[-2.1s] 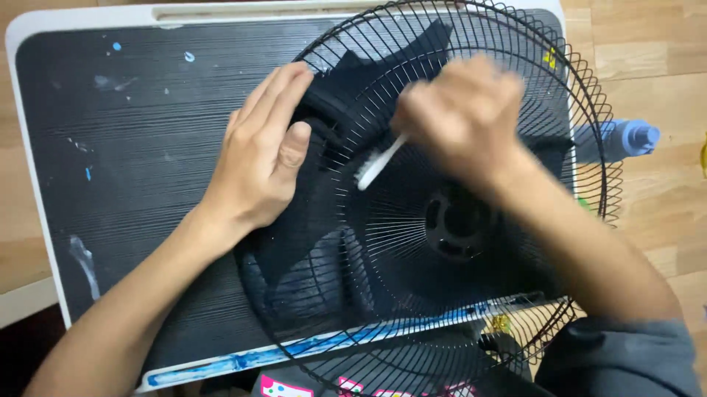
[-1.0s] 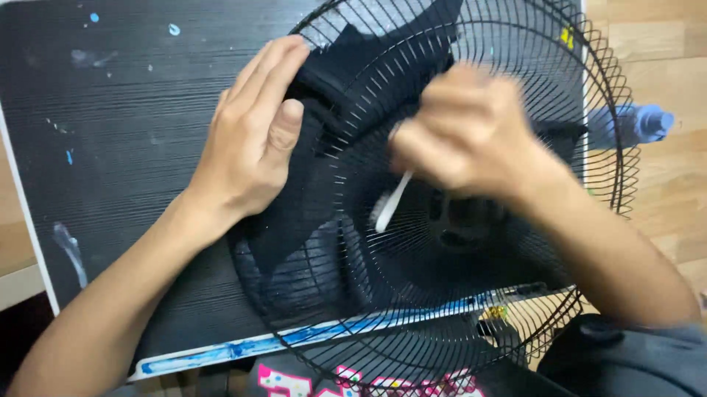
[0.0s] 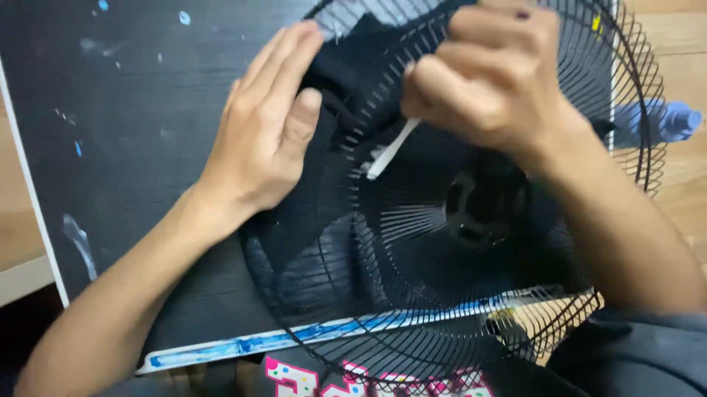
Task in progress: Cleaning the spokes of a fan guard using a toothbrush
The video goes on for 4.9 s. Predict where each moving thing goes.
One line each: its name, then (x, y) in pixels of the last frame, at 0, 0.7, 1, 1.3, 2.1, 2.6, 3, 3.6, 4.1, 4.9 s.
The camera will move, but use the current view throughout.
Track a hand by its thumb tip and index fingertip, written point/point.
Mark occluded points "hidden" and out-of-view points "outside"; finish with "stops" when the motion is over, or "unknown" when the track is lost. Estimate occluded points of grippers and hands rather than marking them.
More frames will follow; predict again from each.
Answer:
white toothbrush: (410, 128) (405, 132) (412, 137) (466, 69) (405, 90) (405, 109) (454, 74) (439, 87) (437, 101) (399, 148)
right hand: (403, 69)/(453, 99) (392, 73)/(437, 107) (409, 74)/(467, 112) (469, 15)/(476, 51) (382, 34)/(428, 62) (379, 43)/(431, 69) (467, 66)/(466, 66) (449, 25)/(491, 67) (428, 39)/(477, 52) (399, 74)/(430, 100)

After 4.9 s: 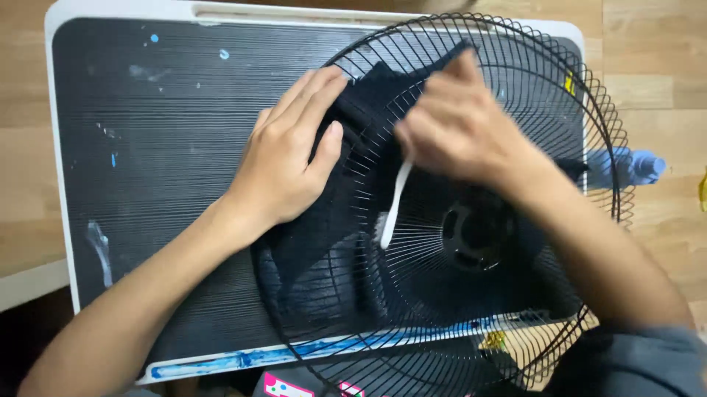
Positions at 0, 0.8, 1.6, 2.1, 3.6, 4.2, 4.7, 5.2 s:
white toothbrush: (404, 171) (450, 115) (430, 127) (410, 149) (422, 139) (595, 189) (507, 280) (568, 96)
black wire fan guard: (460, 221) (459, 218) (457, 216) (455, 218) (461, 220) (463, 229) (468, 238) (471, 243)
left hand: (336, 126)/(343, 78) (336, 127)/(343, 77) (336, 128)/(343, 78) (337, 130)/(345, 81) (337, 128)/(343, 78) (339, 133)/(343, 83) (343, 129)/(349, 84) (320, 128)/(337, 108)
right hand: (408, 108)/(433, 131) (465, 57)/(495, 98) (442, 66)/(483, 101) (412, 96)/(447, 125) (429, 71)/(467, 104) (661, 168)/(648, 211) (532, 239)/(546, 265) (636, 88)/(624, 118)

